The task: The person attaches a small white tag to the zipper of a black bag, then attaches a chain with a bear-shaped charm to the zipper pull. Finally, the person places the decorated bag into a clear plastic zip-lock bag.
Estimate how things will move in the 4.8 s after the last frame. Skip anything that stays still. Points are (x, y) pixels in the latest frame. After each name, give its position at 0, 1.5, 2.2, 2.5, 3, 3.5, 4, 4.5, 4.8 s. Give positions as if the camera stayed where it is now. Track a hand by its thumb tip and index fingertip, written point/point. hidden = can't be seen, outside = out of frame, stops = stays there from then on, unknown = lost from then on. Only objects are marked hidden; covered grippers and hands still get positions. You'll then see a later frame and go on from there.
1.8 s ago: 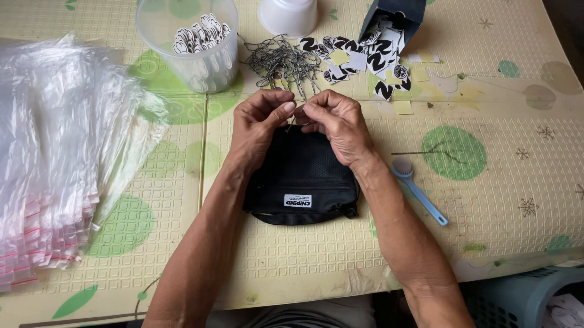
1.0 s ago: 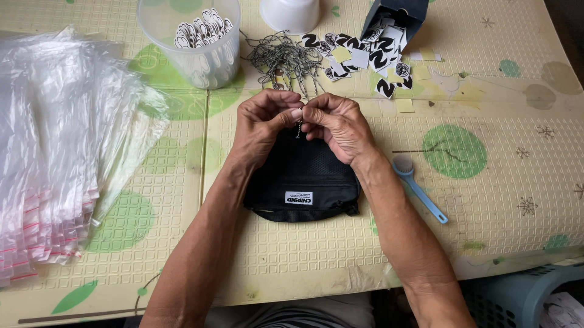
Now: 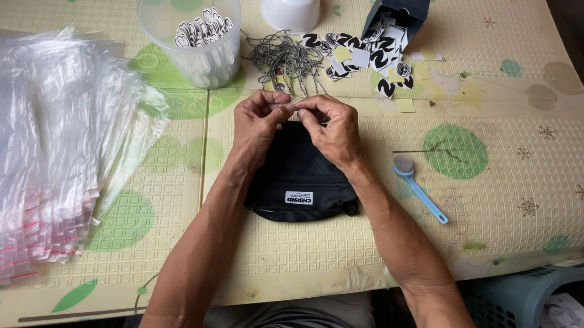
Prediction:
thin gray tag string: (297, 109) (300, 109) (353, 200) (354, 206) (348, 208) stops
left hand: (294, 104)/(286, 99) (297, 104)/(296, 98) (341, 206)/(339, 200) (336, 189)/(332, 189) (336, 191)/(337, 190) (334, 199)/(339, 193) (335, 196)/(337, 193) (336, 203)/(339, 193) (333, 198)/(338, 189)
right hand: (301, 109)/(295, 105) (304, 106)/(302, 112) (360, 201)/(355, 203) (363, 204)/(359, 207) (352, 206)/(350, 209) (348, 203)/(347, 206) (351, 201)/(349, 205) (345, 200)/(345, 207) (344, 199)/(345, 205)

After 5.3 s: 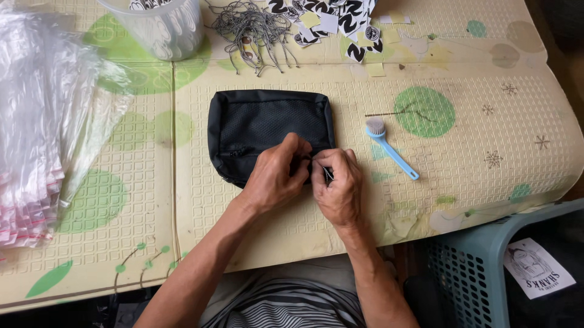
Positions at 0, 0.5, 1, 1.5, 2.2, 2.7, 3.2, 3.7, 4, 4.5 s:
thin gray tag string: (324, 169) (326, 171) (326, 172) (326, 172) (322, 172) (325, 170) (312, 164) stops

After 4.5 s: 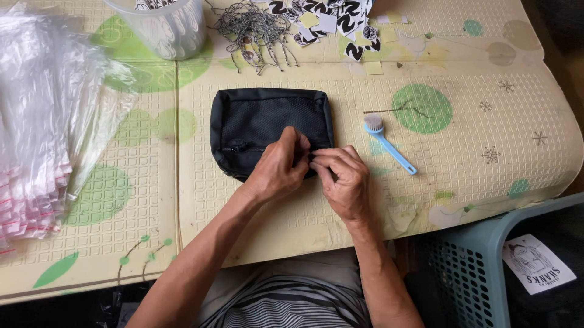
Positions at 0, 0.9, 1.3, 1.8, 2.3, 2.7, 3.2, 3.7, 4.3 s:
thin gray tag string: (309, 160) (314, 165) (316, 163) (313, 165) (315, 165) (324, 171) (325, 174) (312, 168) (316, 174)
right hand: (312, 159)/(311, 162) (318, 162)/(318, 163) (320, 161)/(316, 162) (316, 163)/(314, 166) (321, 161)/(315, 168) (312, 171)/(309, 171) stops

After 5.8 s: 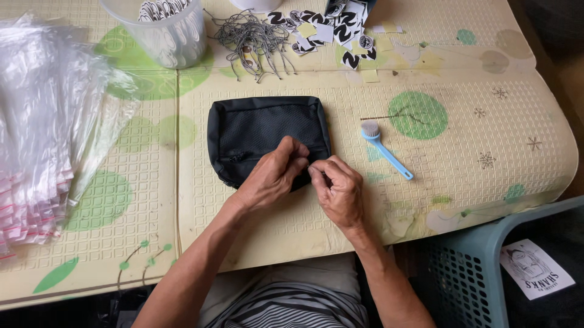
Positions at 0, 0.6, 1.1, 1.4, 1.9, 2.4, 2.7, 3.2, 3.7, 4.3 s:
thin gray tag string: (310, 168) (307, 168) (305, 165) (304, 164) (304, 164) (304, 162) (305, 161) (309, 162) (315, 157) (313, 159)
white bear-shaped tag: hidden hidden hidden hidden (172, 8) outside (196, 24) (299, 147) (304, 150) (305, 153)
left hand: (305, 161)/(305, 155) (294, 174)/(303, 158) (257, 110)/(261, 107) outside outside outside outside (294, 151)/(297, 139) (299, 158)/(295, 153) (302, 160)/(298, 158)
right hand: (311, 167)/(310, 170) (311, 170)/(308, 175) (308, 163)/(308, 167) (307, 163)/(307, 166) (308, 163)/(305, 167) (308, 163)/(306, 165) (306, 161)/(306, 166) (312, 160)/(311, 165) (319, 156)/(318, 164) (313, 158)/(314, 164)

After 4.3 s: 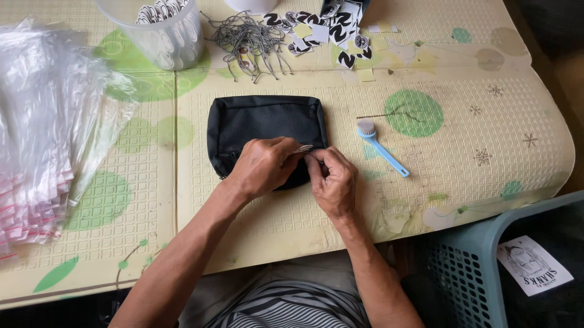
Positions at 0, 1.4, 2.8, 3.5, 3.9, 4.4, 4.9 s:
thin gray tag string: (308, 155) (312, 159) (316, 166) (320, 174) (318, 177) (317, 171) (313, 172)
white bear-shaped tag: (300, 149) (302, 161) stops
left hand: (297, 157)/(293, 155) (301, 154)/(303, 130) (310, 178)/(308, 169) (309, 172)/(307, 167) (310, 170)/(309, 163) stops
right hand: (308, 155)/(309, 160) (311, 157)/(307, 162) (318, 165)/(314, 168) (326, 172)/(322, 165) (321, 177)/(316, 173) (321, 169)/(323, 175) (317, 173)/(319, 177)

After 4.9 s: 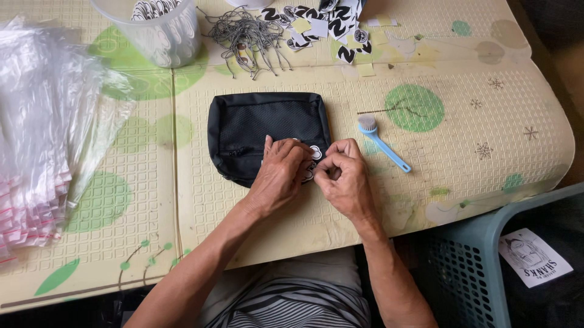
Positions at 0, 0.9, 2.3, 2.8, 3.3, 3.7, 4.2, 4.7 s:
right hand: (319, 170)/(321, 174) (316, 166)/(316, 163) (314, 164)/(316, 163) (313, 164)/(316, 162) (324, 169)/(325, 165) (321, 176)/(325, 180) (327, 166)/(326, 171) (314, 163)/(309, 158)

